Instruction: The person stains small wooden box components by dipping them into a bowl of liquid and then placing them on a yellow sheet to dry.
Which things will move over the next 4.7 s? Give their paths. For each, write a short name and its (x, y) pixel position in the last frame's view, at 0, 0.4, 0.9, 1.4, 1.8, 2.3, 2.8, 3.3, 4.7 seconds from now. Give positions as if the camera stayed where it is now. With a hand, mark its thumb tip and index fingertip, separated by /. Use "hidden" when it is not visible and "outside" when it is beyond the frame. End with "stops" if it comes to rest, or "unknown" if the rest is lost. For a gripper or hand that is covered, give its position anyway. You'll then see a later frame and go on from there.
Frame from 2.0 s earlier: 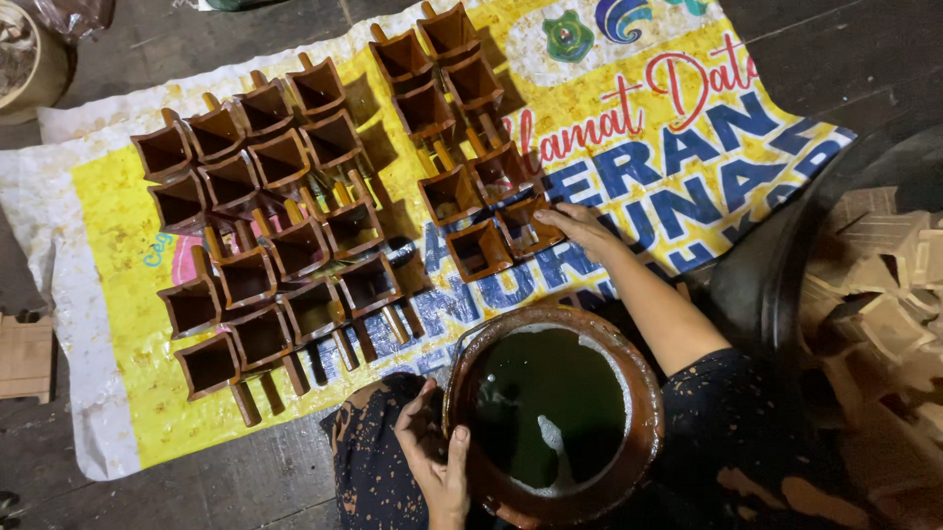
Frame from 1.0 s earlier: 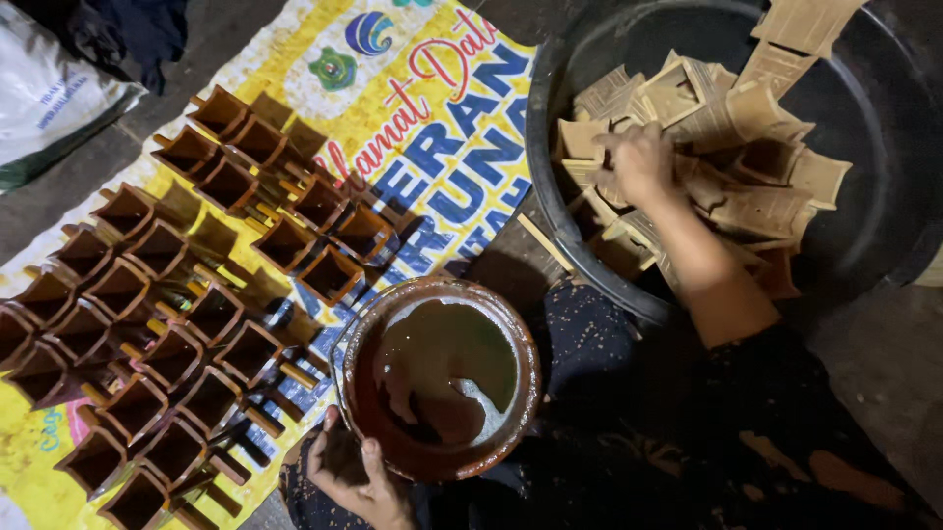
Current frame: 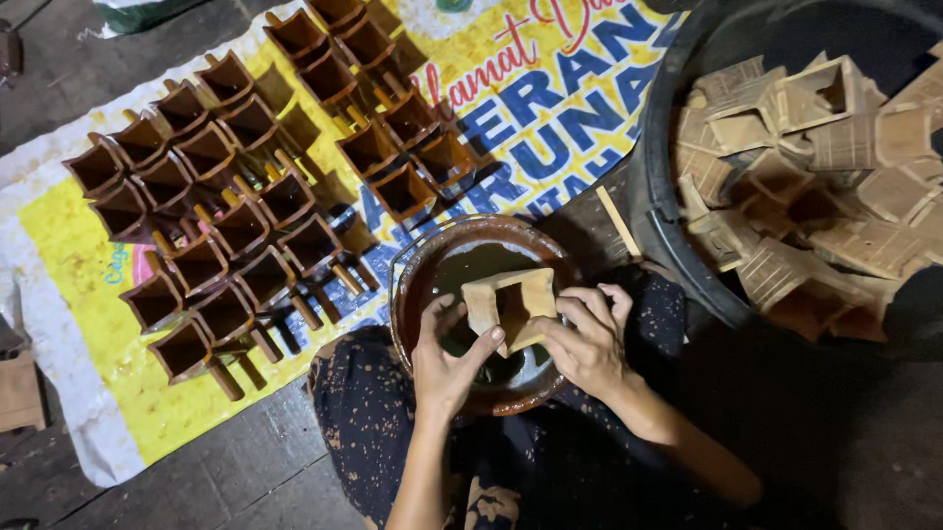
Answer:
small tapered wooden box: (510, 308) (492, 307) (489, 302) (492, 306) (495, 303) (498, 305) (490, 293) (498, 297) (509, 294)
left hand: (506, 329)/(456, 296) (495, 334)/(439, 308) (506, 331)/(466, 299) (495, 331)/(441, 308) (472, 321)/(427, 315) (470, 327)/(436, 312) (421, 346)/(397, 339) (424, 345)/(397, 340) (481, 339)/(414, 266)
right hand: (531, 330)/(534, 329) (536, 333)/(536, 301) (572, 313)/(576, 284) (561, 310)/(562, 277) (523, 301)/(537, 264) (519, 310)/(524, 260) (498, 327)/(506, 278) (501, 326)/(502, 283) (551, 299)/(555, 230)

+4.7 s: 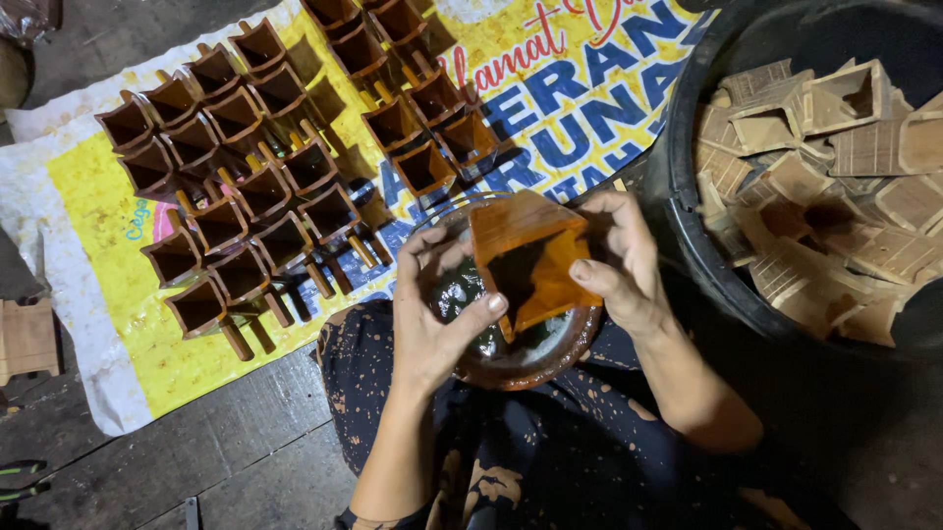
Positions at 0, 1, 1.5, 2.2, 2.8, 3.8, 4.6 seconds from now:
small tapered wooden box: (533, 262) (515, 291) (512, 291) (512, 290) (509, 275) stops
left hand: (505, 301)/(441, 230) (496, 323)/(450, 284) (497, 314)/(459, 288) (498, 315)/(463, 289) (490, 302)/(467, 288) (495, 311)/(457, 285) (498, 320)/(453, 290)
right hand: (575, 269)/(581, 205) (546, 301)/(554, 246) (536, 285)/(544, 239) (540, 291)/(551, 240) (538, 270)/(539, 239) (541, 280)/(543, 233) (542, 292)/(543, 240)

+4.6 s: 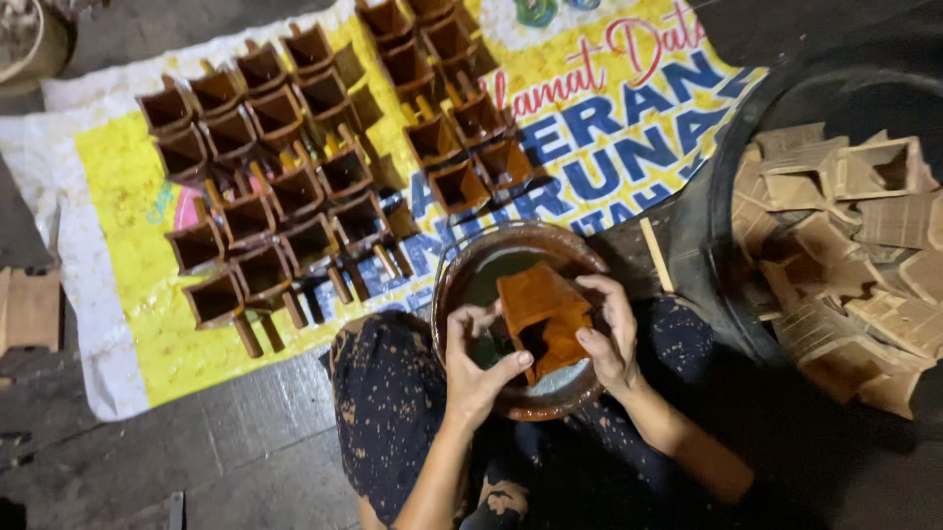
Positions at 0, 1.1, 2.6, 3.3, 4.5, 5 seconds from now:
small tapered wooden box: (545, 318) (578, 166) (523, 101) stops
small tapered wooden box: (768, 284) (768, 284) (768, 284) (768, 284) (631, 297) (530, 323)
left hand: (527, 355)/(482, 318) (479, 320)/(428, 294) (477, 321)/(431, 304) (474, 324)/(431, 303) (582, 364)/(527, 304) (550, 359)/(488, 314)
right hand: (576, 333)/(578, 280) (611, 160)/(610, 135) (547, 85)/(548, 87) (788, 250)/(789, 253) (693, 291)/(703, 286) (567, 316)/(578, 306)

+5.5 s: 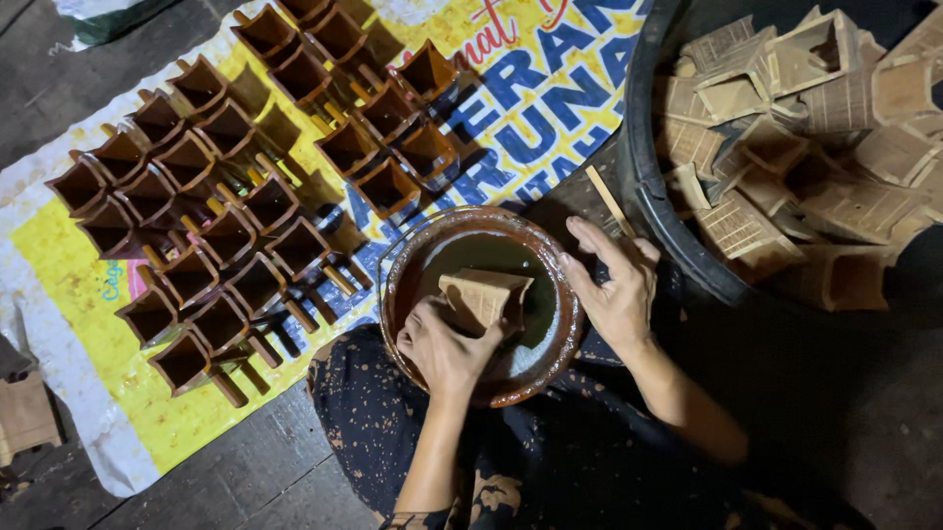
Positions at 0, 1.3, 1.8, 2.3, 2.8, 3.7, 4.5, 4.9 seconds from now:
small tapered wooden box: (485, 302) (482, 302) (480, 306) (473, 293) (481, 292) (470, 314) (464, 309) (476, 305)
left hand: (494, 331)/(442, 310) (464, 321)/(416, 323) (463, 327)/(424, 315) (413, 350)/(379, 349) (409, 349)/(376, 347) (450, 334)/(392, 301) (460, 365)/(386, 289) (461, 332)/(427, 307)
right hand: (559, 257)/(569, 220) (505, 301)/(511, 253) (501, 307)/(508, 249) (487, 323)/(493, 266) (492, 320)/(493, 271) (495, 305)/(512, 251) (521, 328)/(519, 237) (492, 289)/(513, 251)

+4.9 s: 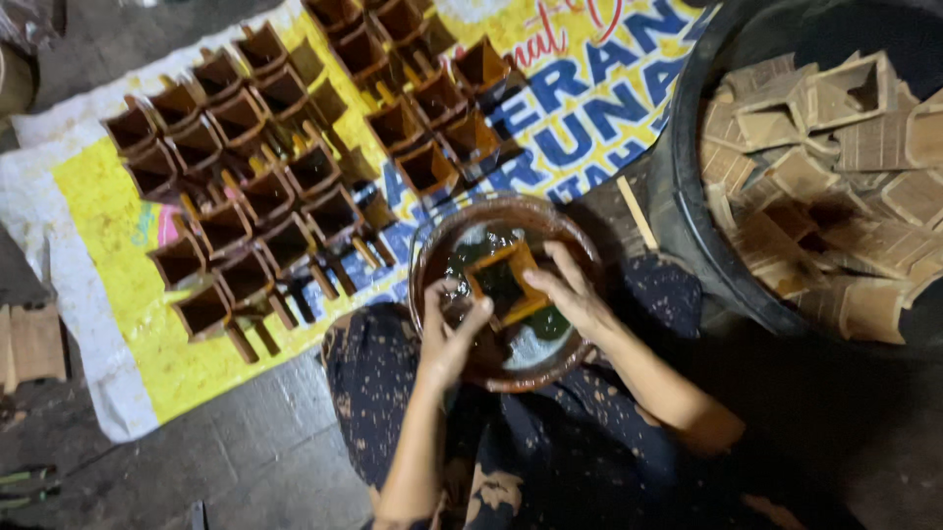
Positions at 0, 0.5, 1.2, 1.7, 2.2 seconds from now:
left hand: (491, 308)/(456, 284) (500, 327)/(456, 284) (500, 323)/(461, 283) (493, 316)/(459, 285) (503, 313)/(470, 290)
right hand: (524, 272)/(544, 244) (536, 293)/(548, 238) (543, 300)/(556, 243) (538, 289)/(549, 241) (539, 285)/(548, 244)

